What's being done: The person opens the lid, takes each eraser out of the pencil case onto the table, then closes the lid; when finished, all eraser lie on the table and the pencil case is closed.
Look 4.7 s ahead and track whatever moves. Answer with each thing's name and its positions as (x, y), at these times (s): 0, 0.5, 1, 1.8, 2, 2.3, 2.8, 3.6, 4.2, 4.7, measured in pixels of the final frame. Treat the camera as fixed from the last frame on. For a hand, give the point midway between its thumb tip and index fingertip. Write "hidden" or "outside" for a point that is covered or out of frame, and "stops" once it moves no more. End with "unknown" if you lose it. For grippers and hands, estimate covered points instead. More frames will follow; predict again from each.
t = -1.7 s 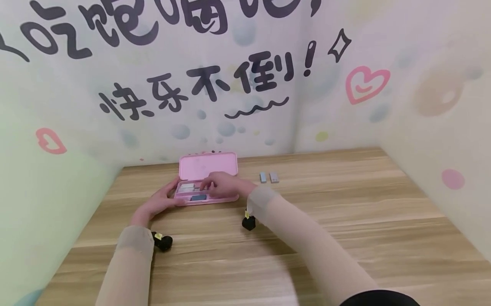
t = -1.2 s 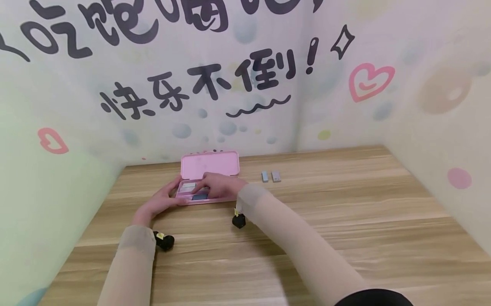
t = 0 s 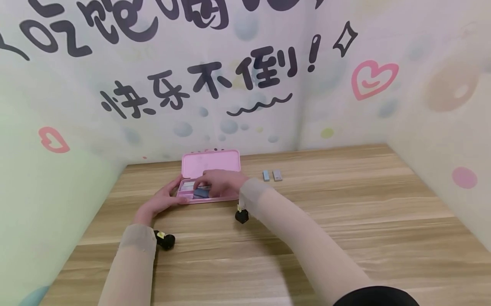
dark blue eraser: (202, 193) (203, 187) (208, 185) (223, 179) (230, 179) (243, 173) (268, 166) (292, 170) (291, 173) (290, 174)
right hand: (202, 192) (204, 186) (208, 185) (223, 180) (230, 180) (243, 175) (268, 167) (292, 172) (290, 174) (289, 175)

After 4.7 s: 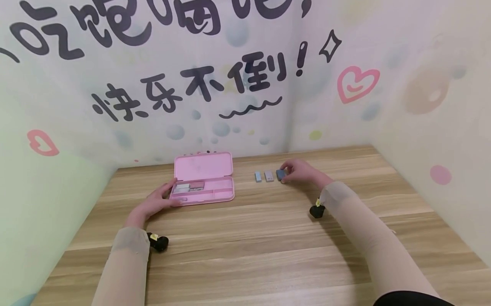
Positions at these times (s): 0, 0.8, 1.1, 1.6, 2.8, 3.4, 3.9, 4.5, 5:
right hand: (280, 175) (280, 175) (271, 166) (224, 178) (192, 190) (180, 195) stops

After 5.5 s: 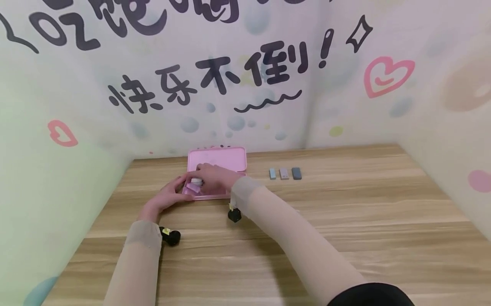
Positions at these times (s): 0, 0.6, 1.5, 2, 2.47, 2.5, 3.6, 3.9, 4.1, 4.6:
light purple eraser: (194, 188) (214, 178) (246, 175) (270, 169) (291, 167) (292, 167) (313, 171) stops
right hand: (194, 186) (213, 180) (246, 177) (269, 171) (290, 169) (291, 169) (312, 173) stops

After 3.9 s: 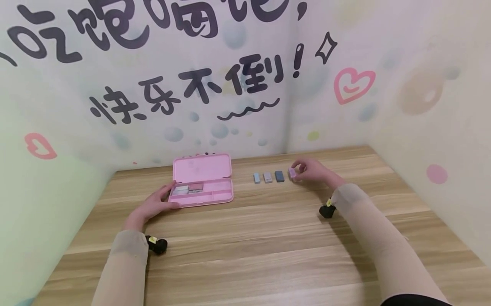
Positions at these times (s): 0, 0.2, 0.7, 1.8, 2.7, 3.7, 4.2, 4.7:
right hand: (292, 174) (291, 174) (291, 175) (252, 170) (199, 183) (195, 186) (192, 185) (191, 180)

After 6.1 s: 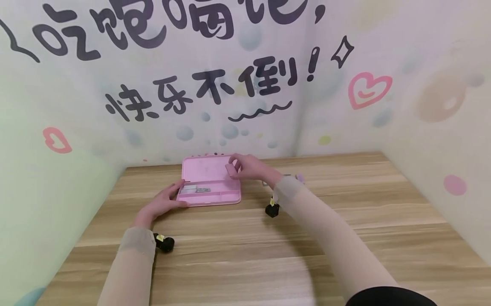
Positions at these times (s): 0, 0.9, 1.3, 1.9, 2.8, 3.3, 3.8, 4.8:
pink eraser: (231, 171) (253, 175) (258, 179) (264, 189) (266, 194) (266, 194) (266, 194) hidden
right hand: (229, 171) (252, 176) (257, 181) (264, 190) (265, 194) (265, 195) (265, 190) (211, 183)

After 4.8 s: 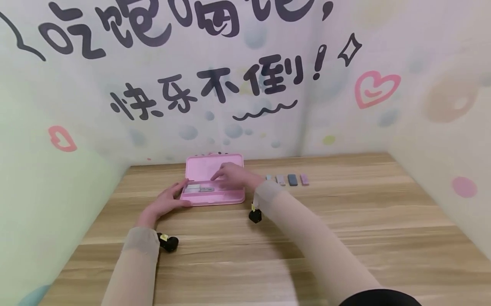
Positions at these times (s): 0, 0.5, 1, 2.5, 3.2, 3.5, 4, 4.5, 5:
white eraser with printed sleeve: (206, 190) (206, 190) (208, 188) (212, 181) (223, 182) (227, 181) (240, 175) (258, 174) (270, 180)
right hand: (215, 183) (204, 185) (206, 186) (211, 180) (222, 183) (226, 182) (240, 177) (257, 175) (269, 183)

